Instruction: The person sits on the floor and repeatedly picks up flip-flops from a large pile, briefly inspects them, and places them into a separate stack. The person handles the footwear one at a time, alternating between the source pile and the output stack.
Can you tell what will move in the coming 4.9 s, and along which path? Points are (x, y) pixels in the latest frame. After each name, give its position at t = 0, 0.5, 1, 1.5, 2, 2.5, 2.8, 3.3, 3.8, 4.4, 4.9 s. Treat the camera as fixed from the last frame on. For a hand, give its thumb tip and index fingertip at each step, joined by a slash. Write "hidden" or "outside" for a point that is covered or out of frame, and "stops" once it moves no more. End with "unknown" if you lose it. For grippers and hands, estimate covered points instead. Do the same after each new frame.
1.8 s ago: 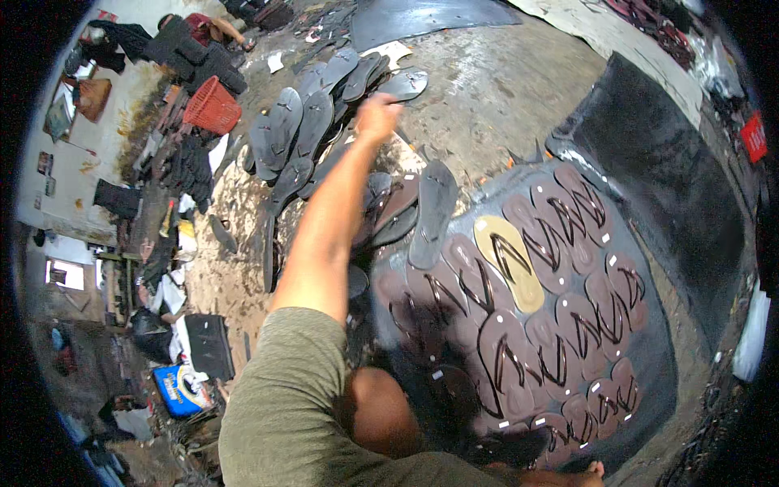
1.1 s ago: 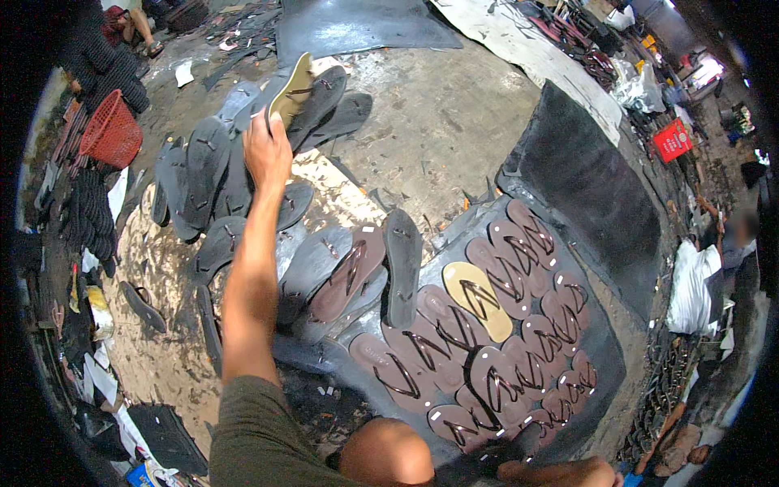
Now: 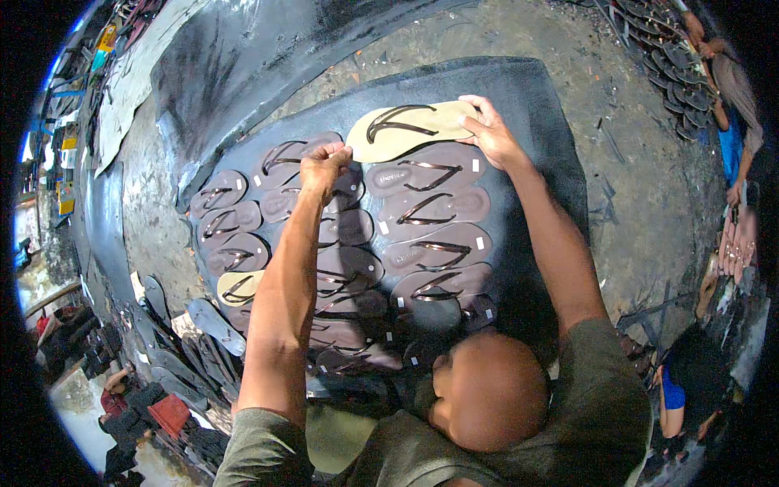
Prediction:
yellow flip-flop with dark straps: (411, 130) (403, 138) (390, 139) stops
brown flip-flop: (347, 304) (347, 304) (337, 313) (375, 175) (626, 222) (617, 255) (586, 283) (496, 331) (499, 333) (498, 340) (498, 340)
left hand: (347, 147)/(344, 147) (350, 156)/(337, 153) (301, 342)/(294, 308) (342, 367)/(331, 265) (486, 343)/(494, 334) (432, 350)/(446, 336) (400, 350)/(408, 330) (444, 336)/(440, 328) (444, 332)/(440, 318) (455, 364)/(458, 358) (238, 354)/(239, 333)
right hand: (460, 115)/(461, 99) (448, 129)/(453, 97) (421, 143)/(428, 111) (431, 356)/(461, 297) (628, 301)/(646, 275) (621, 291)/(634, 279) (613, 307)/(619, 289) (530, 324)/(533, 309) (534, 318)/(548, 305) (527, 328)/(531, 323) (526, 328)/(526, 329)

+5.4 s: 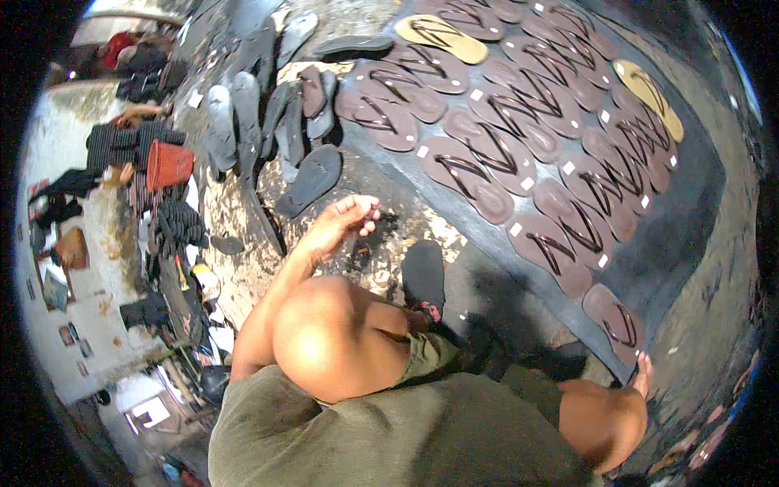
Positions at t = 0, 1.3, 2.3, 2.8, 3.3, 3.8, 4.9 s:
brown flip-flop: hidden (567, 37) (702, 284) (663, 293) (627, 291) stops
brown flip-flop: hidden hidden (558, 141) (552, 152) (552, 152) (543, 126) (418, 161)
left hand: (363, 203)/(373, 200) (450, 81)/(469, 40) (553, 150)/(558, 102) (637, 250)/(634, 235) (602, 263)/(591, 248) (550, 155)/(558, 124) (309, 154)/(285, 152)
right hand: (639, 358)/(641, 355) (640, 161)/(626, 114) (675, 311)/(692, 294) (664, 325)/(673, 312) (631, 311)/(639, 307) (650, 327)/(655, 322) (717, 307)/(723, 298)

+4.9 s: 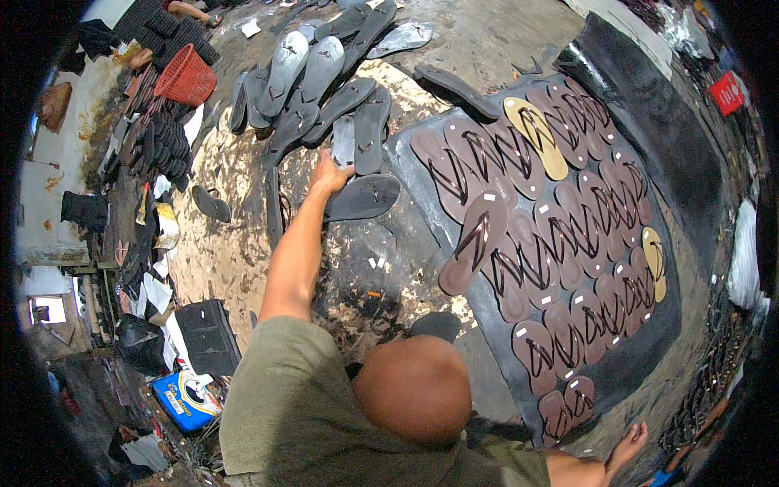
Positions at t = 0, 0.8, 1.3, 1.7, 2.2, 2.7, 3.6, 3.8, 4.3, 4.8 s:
brown flip-flop: (344, 140) (637, 410) (600, 386) stops
brown flip-flop: hidden hidden hidden hidden hidden (440, 152) (671, 378) (647, 389) (618, 367) (624, 374)
left hand: (354, 165)/(327, 147) (645, 363)/(619, 370) (592, 346)/(587, 340) (587, 344)/(583, 334) (589, 350)/(587, 341) (483, 116)/(469, 97) (675, 349)/(670, 342) (649, 347)/(646, 328) (613, 334)/(607, 323) (612, 331)/(612, 319)
right hand: (637, 427)/(644, 422) (640, 431)/(655, 419) (593, 403)/(600, 399) (590, 404)/(602, 405) (598, 409)/(593, 406) (590, 428)/(593, 430) (662, 380)/(683, 373) (649, 408)/(654, 404) (615, 380)/(623, 375) (618, 393)/(622, 394)

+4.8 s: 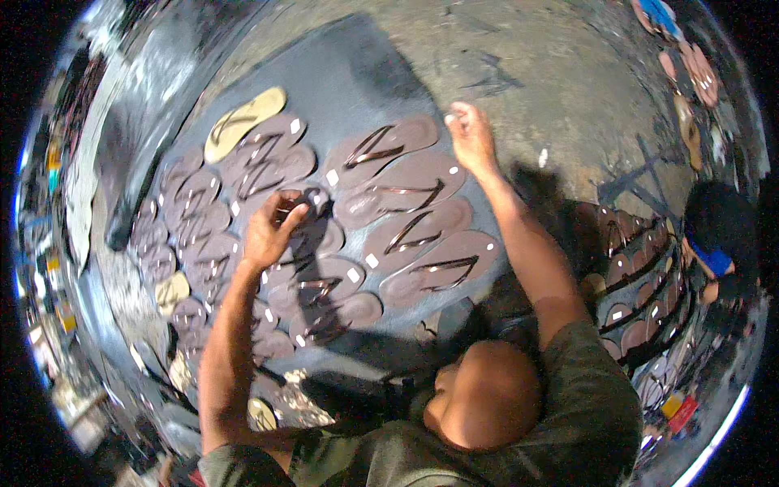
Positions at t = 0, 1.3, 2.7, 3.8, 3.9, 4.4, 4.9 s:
brown flip-flop: hidden hidden (134, 368) (361, 110) (362, 113) (367, 109) (358, 113)
left hand: (299, 212)/(293, 203) (196, 395)/(185, 410) (158, 376)/(159, 374) (309, 144)/(305, 146) (308, 145)/(304, 147) (313, 141)/(302, 144) (245, 178)/(243, 170)
right hand: (441, 123)/(451, 107) (139, 260)/(130, 241) (197, 332)/(200, 322) (417, 108)/(419, 99) (416, 110)/(419, 102) (422, 97)/(437, 92) (449, 101)/(456, 96)

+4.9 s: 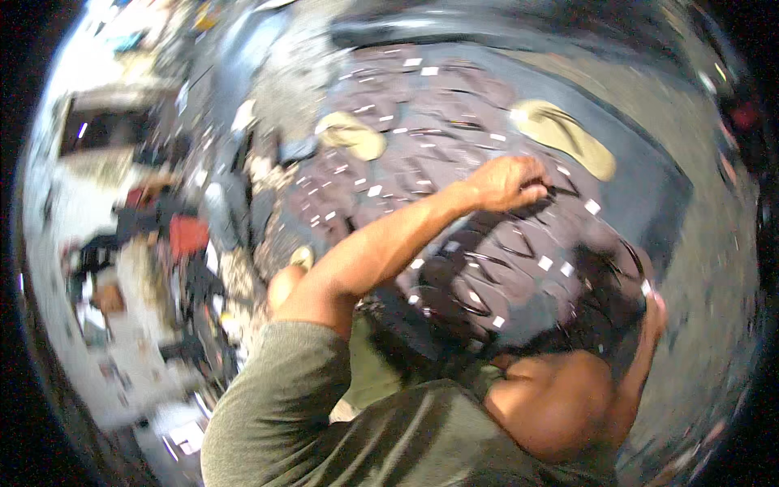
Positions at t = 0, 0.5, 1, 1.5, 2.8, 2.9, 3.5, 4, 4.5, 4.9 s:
brown flip-flop: (342, 246) (342, 246) (342, 246) hidden (625, 221) (625, 220) (633, 207) stops
brown flip-flop: hidden (272, 152) (272, 152) hidden hidden hidden hidden (269, 155) (246, 171) (222, 243)
gray-soled flip-flop: (298, 153) (298, 153) (298, 153) (298, 153) (298, 153) (298, 153) (298, 153) (298, 153) (293, 160) (281, 232)
left hand: (532, 193)/(533, 177) (281, 158)/(258, 164) (291, 167)/(270, 163) (346, 186)/(348, 164) (586, 181)/(578, 171) (586, 181)/(578, 172) (583, 196)/(588, 179) (282, 164)/(261, 166) (255, 186)/(258, 178) (247, 263)/(248, 252)
right hand: (644, 292)/(649, 291) (672, 296)/(689, 285) (672, 326)/(687, 311) (511, 259)/(539, 209) (646, 249)/(652, 241) (645, 248)/(651, 241) (657, 227)/(669, 221) (674, 247)/(691, 234) (451, 123)/(429, 83) (255, 219)/(276, 220)

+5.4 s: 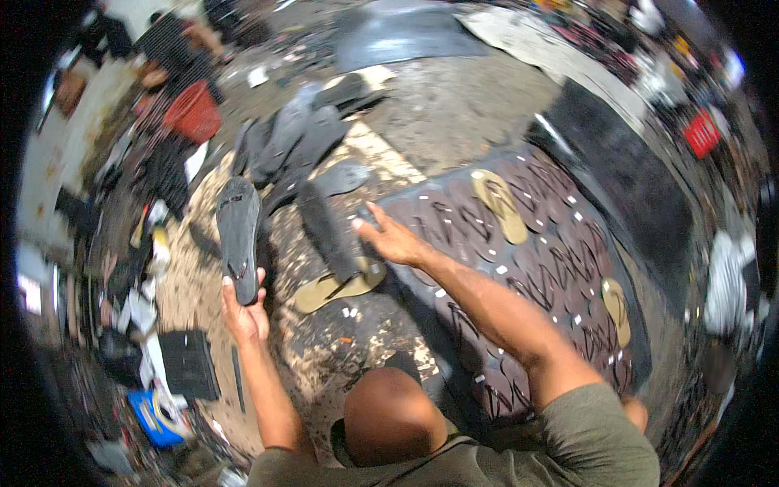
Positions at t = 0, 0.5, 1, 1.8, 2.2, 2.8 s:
brown flip-flop: (240, 237) (687, 301) (646, 361) (653, 335) stops
left hand: (226, 278)/(236, 267) (668, 239)/(661, 240) (620, 331)/(619, 327) (502, 231)/(499, 229) (390, 281)/(368, 287) (417, 405)/(414, 410)
right hand: (361, 227)/(375, 200) (700, 333)/(706, 318) (630, 381)/(634, 379) (571, 465)/(577, 465) outside outside

